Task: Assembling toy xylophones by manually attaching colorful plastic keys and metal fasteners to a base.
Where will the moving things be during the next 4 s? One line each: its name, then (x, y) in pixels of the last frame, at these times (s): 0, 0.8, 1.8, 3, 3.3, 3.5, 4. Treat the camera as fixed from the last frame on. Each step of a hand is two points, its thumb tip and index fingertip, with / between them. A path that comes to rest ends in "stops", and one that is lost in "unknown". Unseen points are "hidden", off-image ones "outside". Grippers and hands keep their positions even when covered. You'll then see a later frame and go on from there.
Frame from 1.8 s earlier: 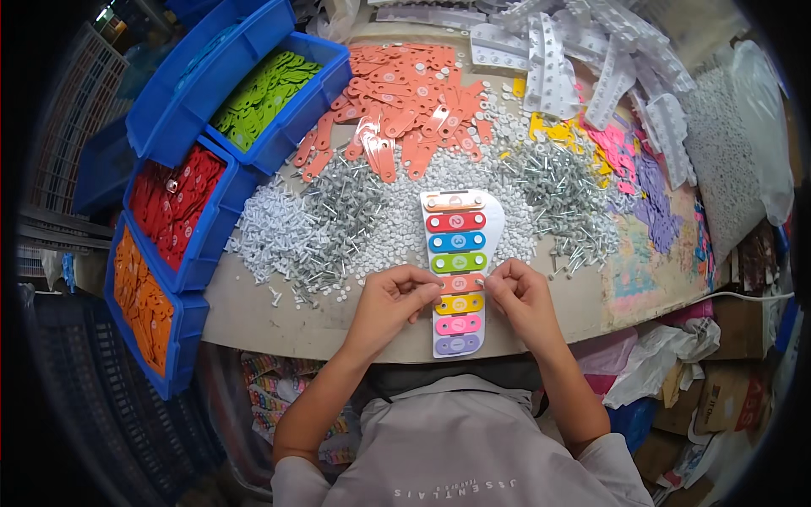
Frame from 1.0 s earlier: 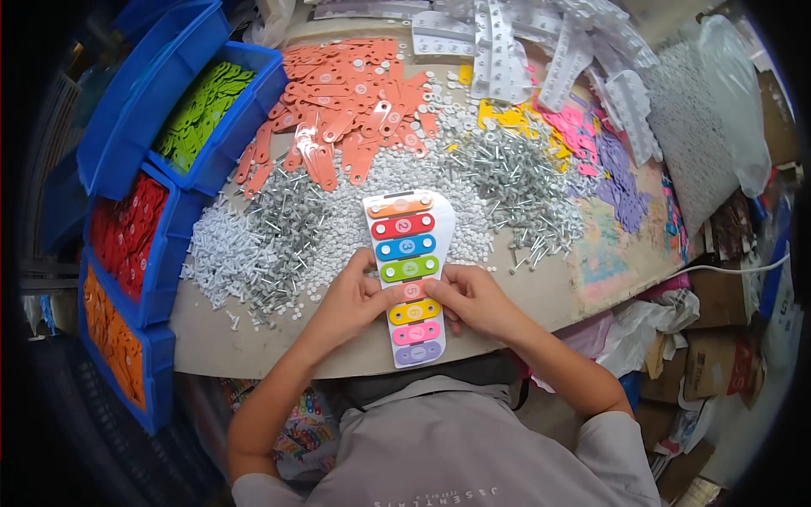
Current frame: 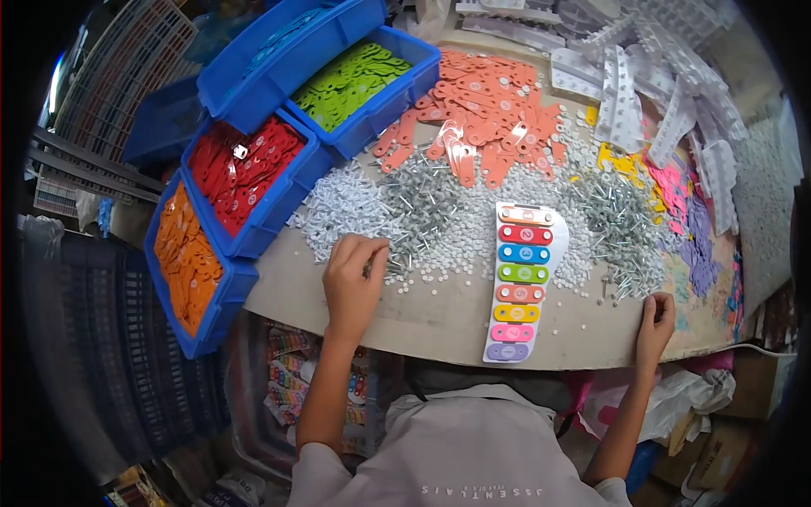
left hand: (381, 251)/(380, 247) (412, 259)/(415, 252) (505, 314)/(490, 282) (378, 235)/(373, 231) (376, 245)/(375, 250) (402, 270)/(402, 266) (483, 343)/(488, 338)
right hand: (653, 295)/(651, 301) (573, 319)/(579, 318) (532, 315)/(542, 317) (591, 309)/(591, 312) (646, 300)/(647, 300) (641, 295)/(643, 296) (649, 298)/(649, 296)

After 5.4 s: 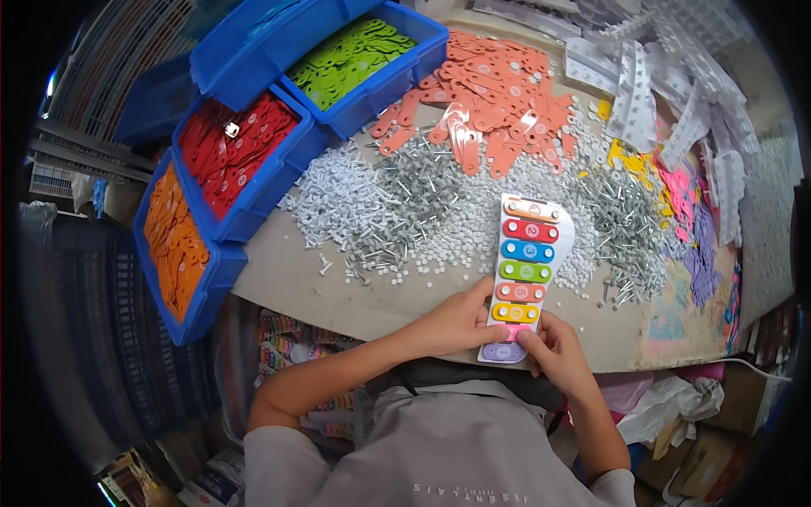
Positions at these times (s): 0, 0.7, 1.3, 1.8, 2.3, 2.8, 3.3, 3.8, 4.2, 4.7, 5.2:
toy xylophone with colorful keys: (523, 279) (522, 281) (522, 281) (522, 281) (521, 282) (520, 278) (528, 275) (478, 301) (308, 367) hidden hidden
left hand: (511, 332)/(513, 290) (387, 226)/(386, 222) (379, 214)/(378, 219) (456, 325)/(459, 321) (484, 352)/(486, 348) (496, 349)/(483, 306) (512, 341)/(502, 295) (487, 379)/(450, 303) (323, 353)/(315, 354) (323, 319)/(319, 316) (357, 343)/(362, 351)
right hand: (519, 332)/(515, 329) (646, 304)/(650, 301) (643, 299)/(646, 296) (646, 307)/(648, 300) (521, 353)/(531, 354) (516, 358)/(533, 353) (530, 339)/(531, 333) (496, 378)/(496, 370) (502, 309)/(504, 307) (498, 307)/(501, 308) (486, 315)/(491, 316)

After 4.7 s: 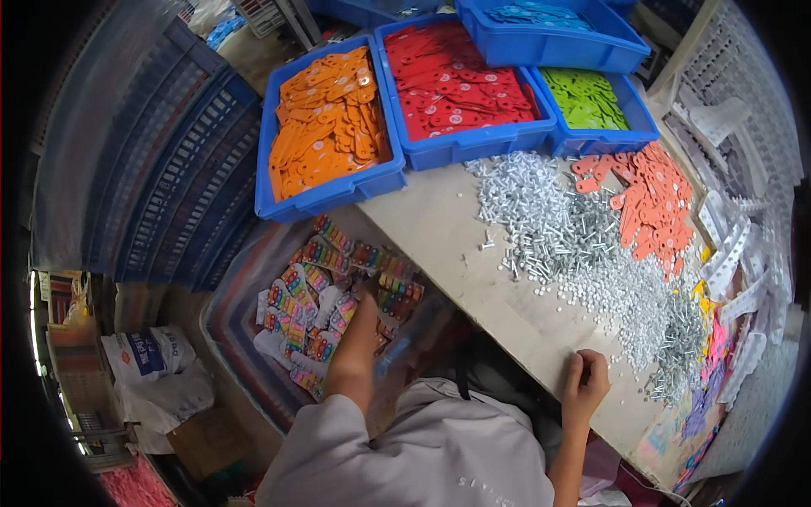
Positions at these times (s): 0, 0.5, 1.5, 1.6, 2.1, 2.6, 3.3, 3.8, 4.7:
white plastic xylophone base: (726, 259) (726, 259) (742, 266) (730, 297) (598, 360) (628, 353) stops
left hand: (377, 279)/(375, 274) (471, 320)/(467, 330) (552, 356)/(545, 358) (552, 354)/(547, 354) (563, 362)/(578, 328) (599, 338)/(611, 317) (578, 256)/(578, 252) (610, 299)/(614, 294) (614, 308)/(618, 301)
right hand: (583, 356)/(584, 358) (578, 356)/(583, 358) (730, 288)/(732, 290) (727, 301)/(733, 301) (600, 374)/(610, 360) (639, 403)/(644, 398) (640, 351)/(649, 342) (630, 317)/(637, 313) (646, 386)/(653, 378)

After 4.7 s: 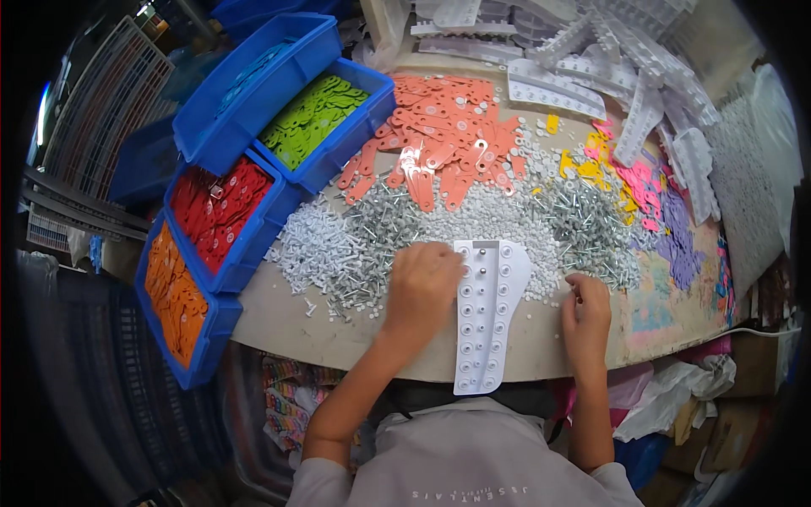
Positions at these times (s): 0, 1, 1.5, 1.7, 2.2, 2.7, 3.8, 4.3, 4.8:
left hand: (457, 271)/(453, 264) (441, 289)/(441, 278) (474, 305)/(469, 299) (482, 306)/(477, 300) (486, 319)/(480, 311) (386, 273)/(379, 266) (477, 341)/(479, 334) (458, 339)/(460, 326) (396, 277)/(398, 267)
right hand: (573, 296)/(574, 284) (489, 298)/(489, 289) (573, 279)/(570, 267) (585, 286)/(582, 276) (600, 276)/(598, 269) (495, 332)/(496, 320) (577, 280)/(578, 277) (525, 341)/(526, 336) (487, 365)/(492, 362)

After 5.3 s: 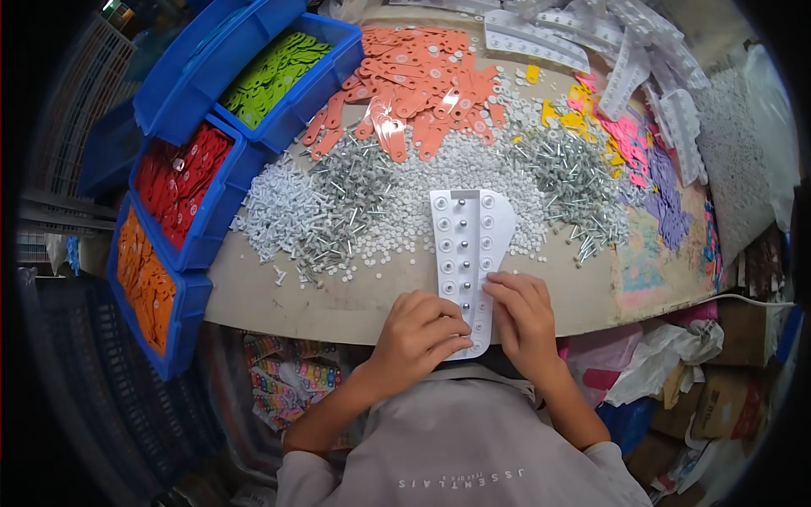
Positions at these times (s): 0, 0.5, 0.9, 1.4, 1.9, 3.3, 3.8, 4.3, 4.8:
left hand: (463, 341)/(460, 330) (466, 343)/(460, 335) (456, 354)/(456, 338) (476, 136)/(476, 133) (499, 142)/(498, 138) (447, 206)/(443, 201) (445, 215)/(439, 206) (424, 156)/(433, 144) (483, 126)/(479, 123)
right hand: (499, 307)/(491, 289) (495, 306)/(489, 285) (496, 302)/(491, 285) (527, 144)/(526, 138) (521, 122)/(522, 117) (494, 210)/(498, 207) (493, 210)/(496, 207) (491, 209)/(495, 206) (539, 124)/(538, 118)

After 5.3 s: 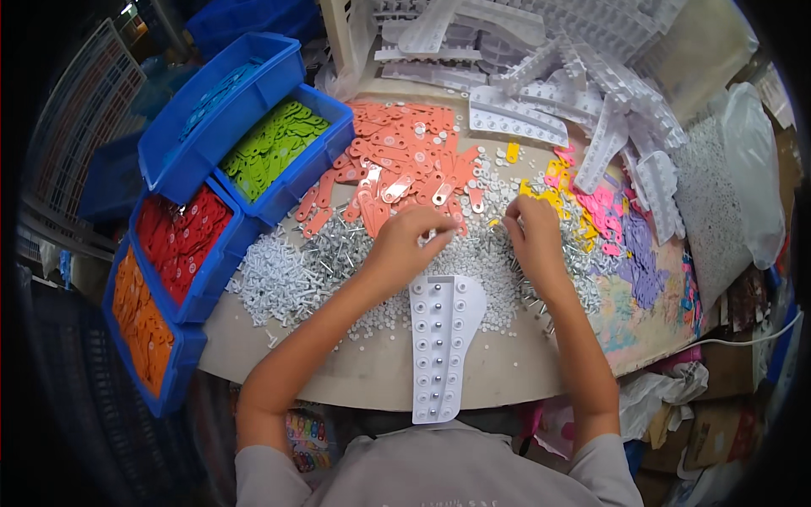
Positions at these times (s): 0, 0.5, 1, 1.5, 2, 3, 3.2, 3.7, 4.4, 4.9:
left hand: (447, 238)/(448, 232) (424, 311)/(424, 304) (416, 310)/(415, 305) (418, 241)/(420, 233) (467, 212)/(464, 211) (421, 329)/(419, 323) (423, 328)/(421, 324) (423, 333)/(423, 325) (418, 328)/(414, 324) (411, 223)/(411, 219)
right hand: (506, 225)/(513, 221) (463, 309)/(465, 302) (464, 313)/(463, 305) (512, 271)/(515, 266) (527, 224)/(530, 220) (470, 326)/(470, 321) (469, 331)/(466, 321) (468, 337)/(462, 324) (476, 346)/(455, 322) (477, 338)/(465, 313)

